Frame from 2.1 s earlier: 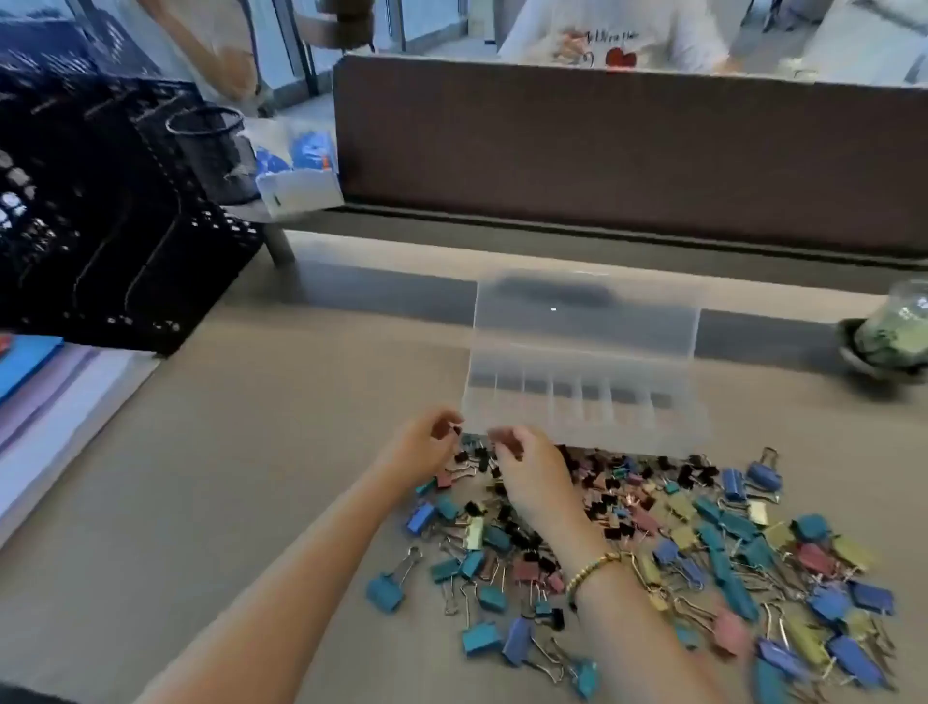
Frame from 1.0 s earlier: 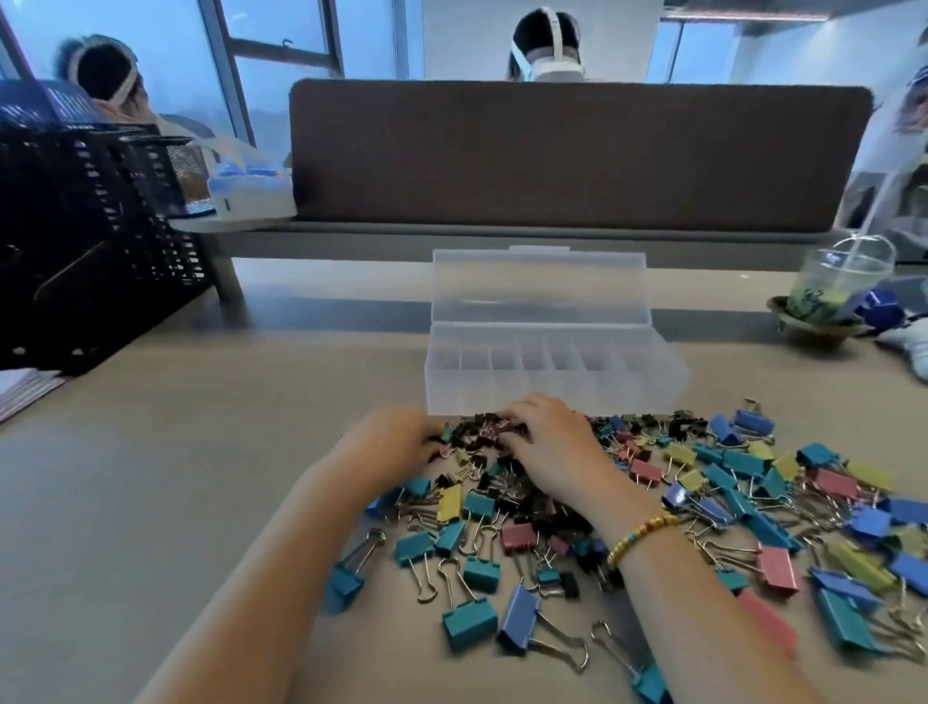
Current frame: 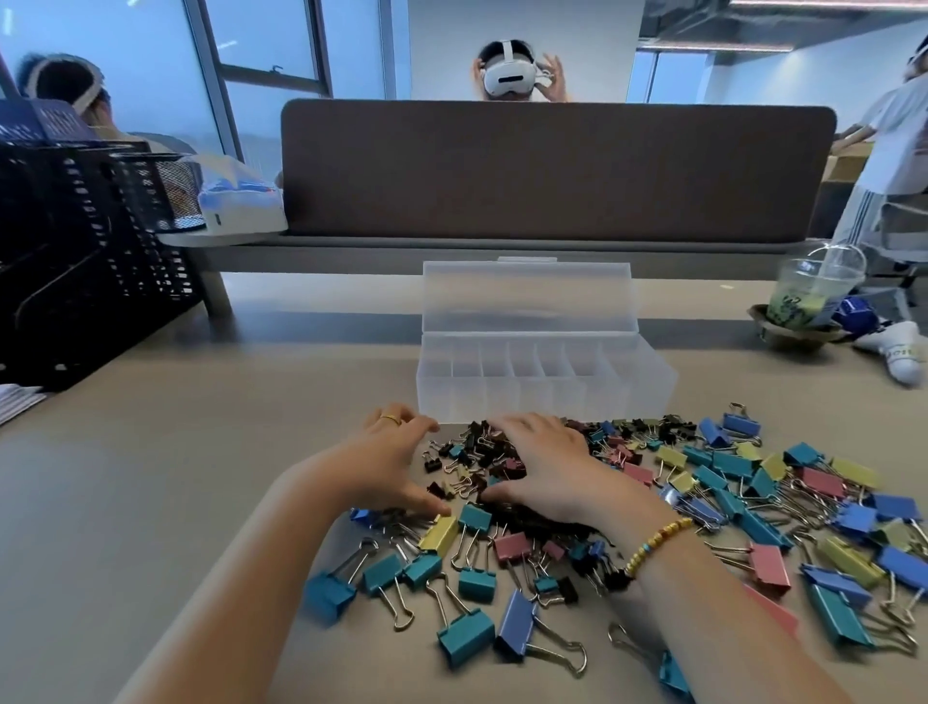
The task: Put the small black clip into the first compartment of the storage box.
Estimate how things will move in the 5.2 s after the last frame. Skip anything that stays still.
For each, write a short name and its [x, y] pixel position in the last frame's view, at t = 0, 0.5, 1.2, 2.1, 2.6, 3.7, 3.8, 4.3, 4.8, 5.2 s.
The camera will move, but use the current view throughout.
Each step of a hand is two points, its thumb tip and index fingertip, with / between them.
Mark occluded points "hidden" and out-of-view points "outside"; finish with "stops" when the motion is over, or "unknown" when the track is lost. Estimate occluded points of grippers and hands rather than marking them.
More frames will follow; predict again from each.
bunch of small black binder clips: [439, 459] [439, 459] [427, 451] [442, 459] [451, 456] [394, 401] [399, 407] [423, 435] [444, 460] [435, 455]
bunch of small mostly black binder clips: [490, 450] [490, 450] [471, 451] [480, 460] hidden [549, 424] [536, 432] hidden hidden hidden
left hand: [457, 510]/[447, 419] [450, 492]/[465, 415] [440, 462]/[442, 420] [446, 460]/[442, 442] [437, 453]/[442, 444] [408, 358]/[411, 383] [427, 388]/[412, 416] [441, 482]/[437, 475] [451, 467]/[437, 459] [436, 450]/[443, 430]
right hand: [475, 487]/[481, 407] [466, 491]/[478, 408] [457, 471]/[456, 411] [462, 457]/[472, 438] [501, 441]/[478, 430] [535, 376]/[534, 399] [517, 383]/[510, 408] [487, 431]/[483, 433] [478, 449]/[465, 424] [472, 452]/[453, 433]

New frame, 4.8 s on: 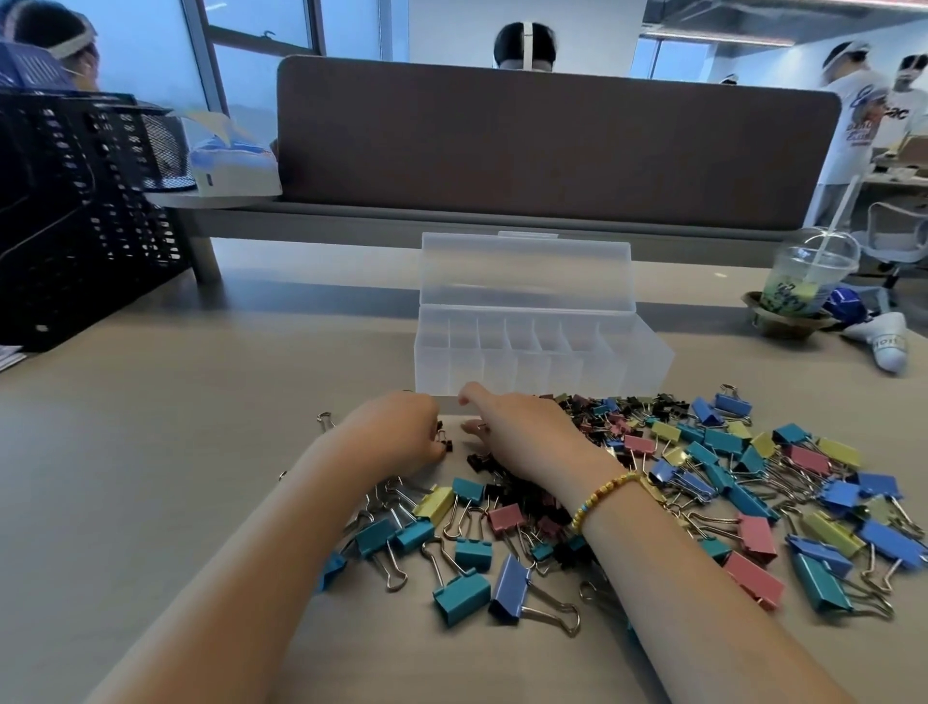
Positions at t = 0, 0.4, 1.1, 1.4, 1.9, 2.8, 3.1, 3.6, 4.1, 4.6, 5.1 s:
bunch of small black binder clips: [439, 430] [431, 425] [429, 425] [429, 420] [462, 381] hidden hidden hidden hidden hidden hidden
bunch of small mostly black binder clips: hidden hidden [456, 438] [461, 431] [580, 370] [580, 384] [605, 387] hidden hidden hidden hidden
left hand: [447, 437]/[432, 429] [432, 420]/[439, 402] [431, 427]/[424, 411] [430, 415]/[420, 413] [457, 359]/[468, 368] [524, 387]/[542, 422] [500, 388]/[490, 415] [502, 456]/[481, 446] [500, 452]/[477, 433] [506, 442]/[497, 379] [505, 429]/[477, 401]
right hand: [474, 420]/[462, 396] [468, 423]/[449, 403] [470, 432]/[451, 417] [468, 428]/[467, 411] [577, 338]/[579, 351] [595, 335]/[578, 353] [596, 357]/[588, 365] [523, 414]/[503, 418] [516, 454]/[525, 384] [502, 469]/[519, 390] [501, 438]/[521, 399]

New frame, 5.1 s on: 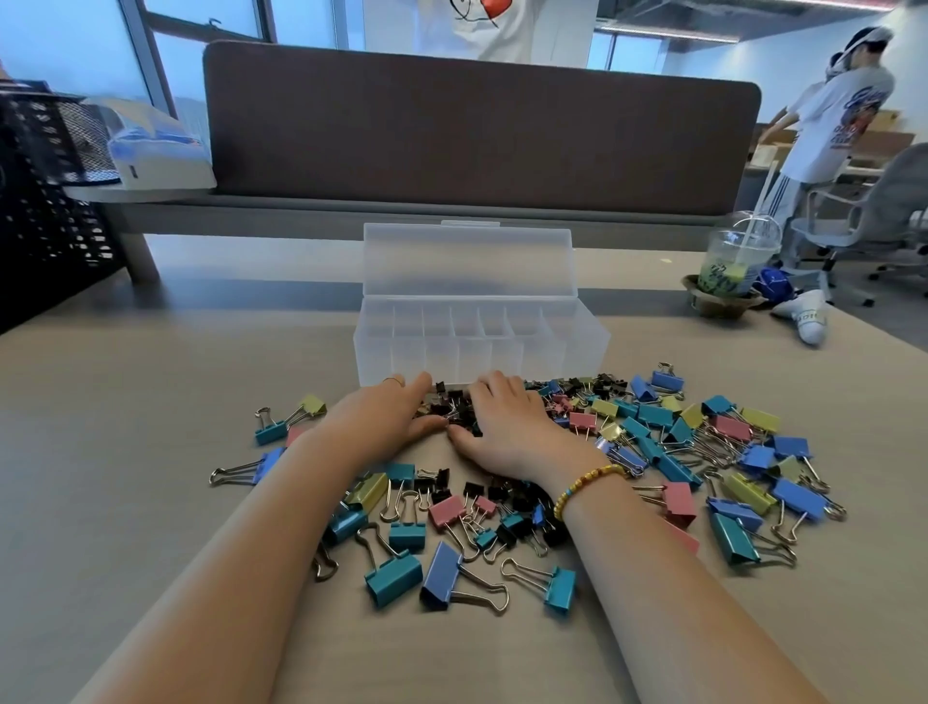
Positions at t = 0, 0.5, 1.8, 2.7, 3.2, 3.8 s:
bunch of small black binder clips: hidden hidden [378, 373] [415, 409] [413, 416] hidden
bunch of small mostly black binder clips: hidden hidden [535, 384] [464, 404] [445, 412] hidden
left hand: [448, 415]/[422, 389] [427, 394]/[423, 383] [372, 330]/[399, 353] [434, 421]/[423, 384] [427, 425]/[418, 401] [413, 410]/[405, 405]
right hand: [443, 424]/[465, 385] [447, 401]/[465, 384] [521, 354]/[525, 361] [446, 417]/[458, 387] [437, 415]/[429, 396] [445, 408]/[450, 397]

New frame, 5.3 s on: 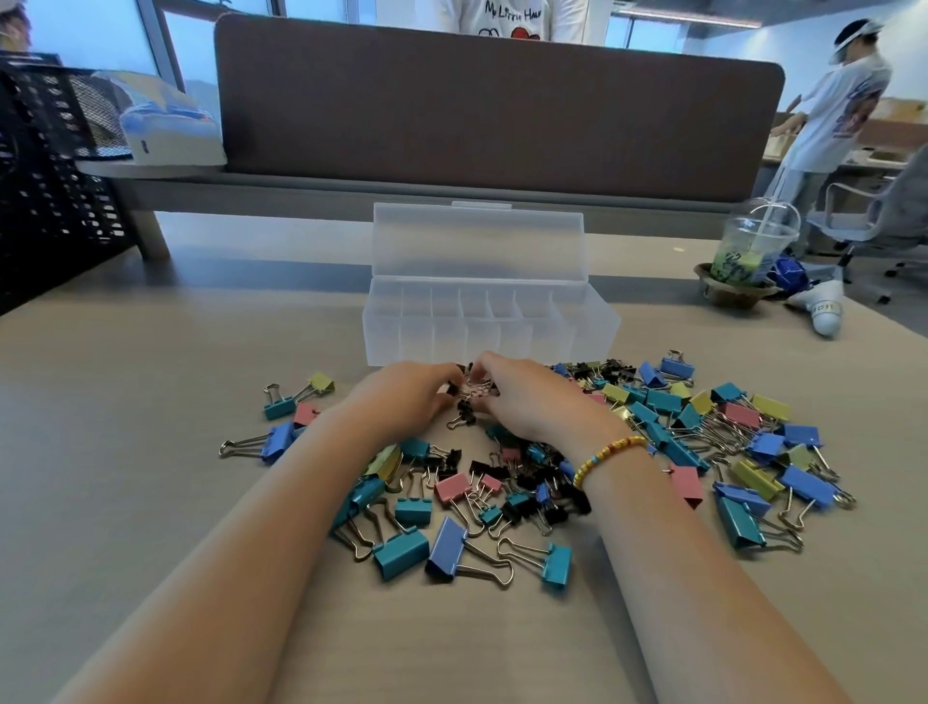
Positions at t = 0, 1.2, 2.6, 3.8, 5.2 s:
bunch of small black binder clips: [452, 389] [400, 348] hidden hidden hidden
bunch of small mostly black binder clips: [480, 389] [559, 362] hidden hidden [523, 354]
left hand: [455, 388]/[462, 372] [415, 287]/[428, 327] [448, 448]/[413, 440] [436, 377]/[422, 393] [435, 336]/[427, 369]
right hand: [470, 396]/[468, 372] [539, 313]/[545, 336] [454, 424]/[493, 426] [479, 393]/[485, 394] [488, 348]/[490, 362]

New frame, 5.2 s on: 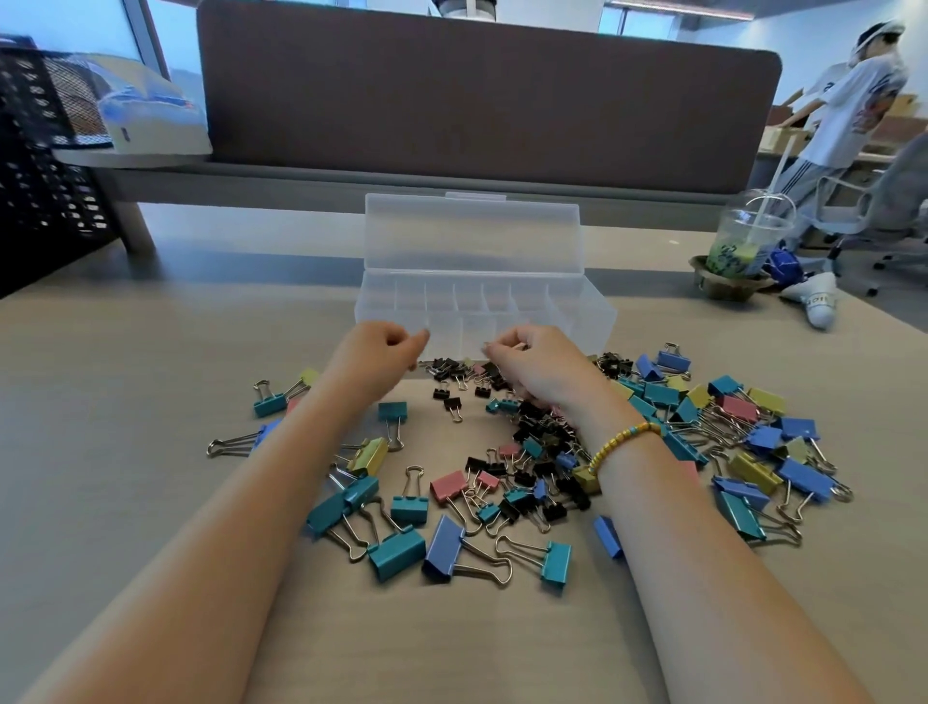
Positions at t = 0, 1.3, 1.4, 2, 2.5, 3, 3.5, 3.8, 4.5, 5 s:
bunch of small black binder clips: hidden [435, 380] [435, 384] hidden hidden hidden [430, 393] [431, 383] [400, 352] [412, 370]
bunch of small mostly black binder clips: [519, 348] hidden hidden [520, 370] [516, 378] hidden hidden hidden [532, 352] [503, 366]
left hand: [429, 330]/[422, 364] [430, 379]/[429, 361] [431, 377]/[427, 361] [385, 333]/[421, 332] [405, 334]/[414, 348] [411, 389]/[406, 373] [431, 391]/[421, 373] [434, 377]/[421, 364] [415, 296]/[414, 339] [417, 379]/[419, 382]
right hand: [483, 342]/[486, 357] [507, 374]/[495, 360] [507, 374]/[493, 360] [504, 343]/[487, 341] [488, 348]/[477, 353] [447, 394]/[468, 373] [450, 387]/[460, 374] [455, 366]/[460, 378] [516, 310]/[520, 323] [471, 347]/[433, 337]

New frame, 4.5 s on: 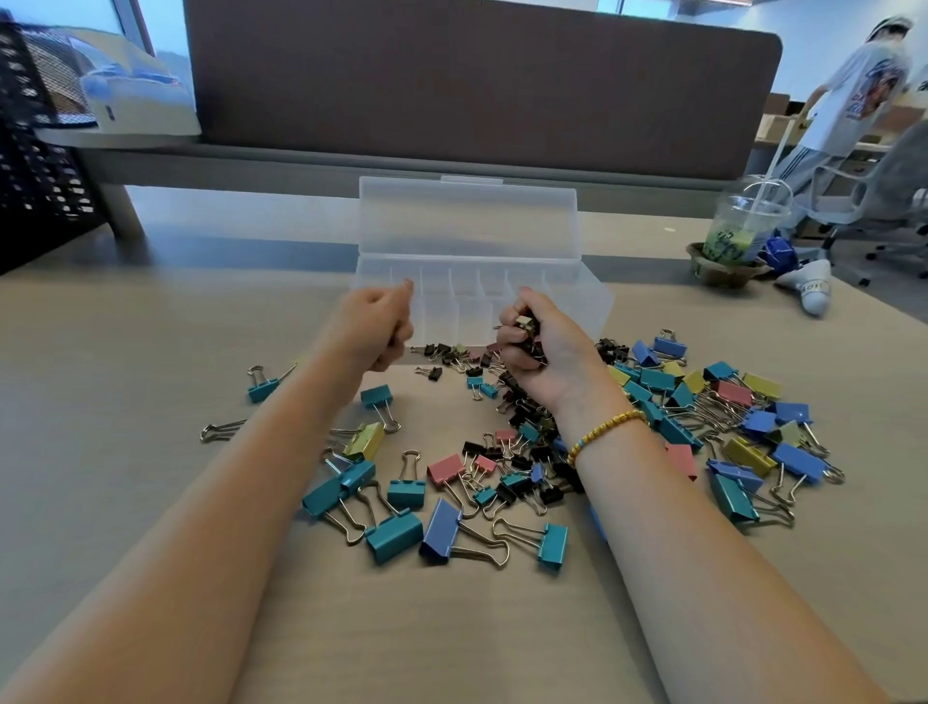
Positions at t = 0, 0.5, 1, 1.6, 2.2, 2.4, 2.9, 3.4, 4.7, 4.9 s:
bunch of small black binder clips: [396, 337] [408, 355] [418, 371] [418, 381] [419, 390] [418, 378] [427, 351] [437, 319] hidden hidden
bunch of small mostly black binder clips: [529, 337] [500, 352] [474, 365] [463, 368] [470, 371] [472, 371] [477, 373] hidden hidden hidden
left hand: [411, 280]/[411, 323] [414, 364]/[415, 368] [422, 366]/[419, 351] [419, 358]/[406, 355] [408, 380]/[394, 365] [393, 373]/[404, 356] [414, 370]/[394, 356] [443, 307]/[441, 335] [470, 382]/[458, 386] [464, 421]/[464, 398]
right hand: [513, 294]/[517, 307] [467, 332]/[429, 322] [474, 365]/[466, 347] [462, 371]/[471, 362] [465, 363]/[469, 365] [476, 362]/[471, 363] [486, 375]/[480, 360] [480, 372]/[464, 363] [491, 371]/[487, 373] [485, 383]/[479, 369]

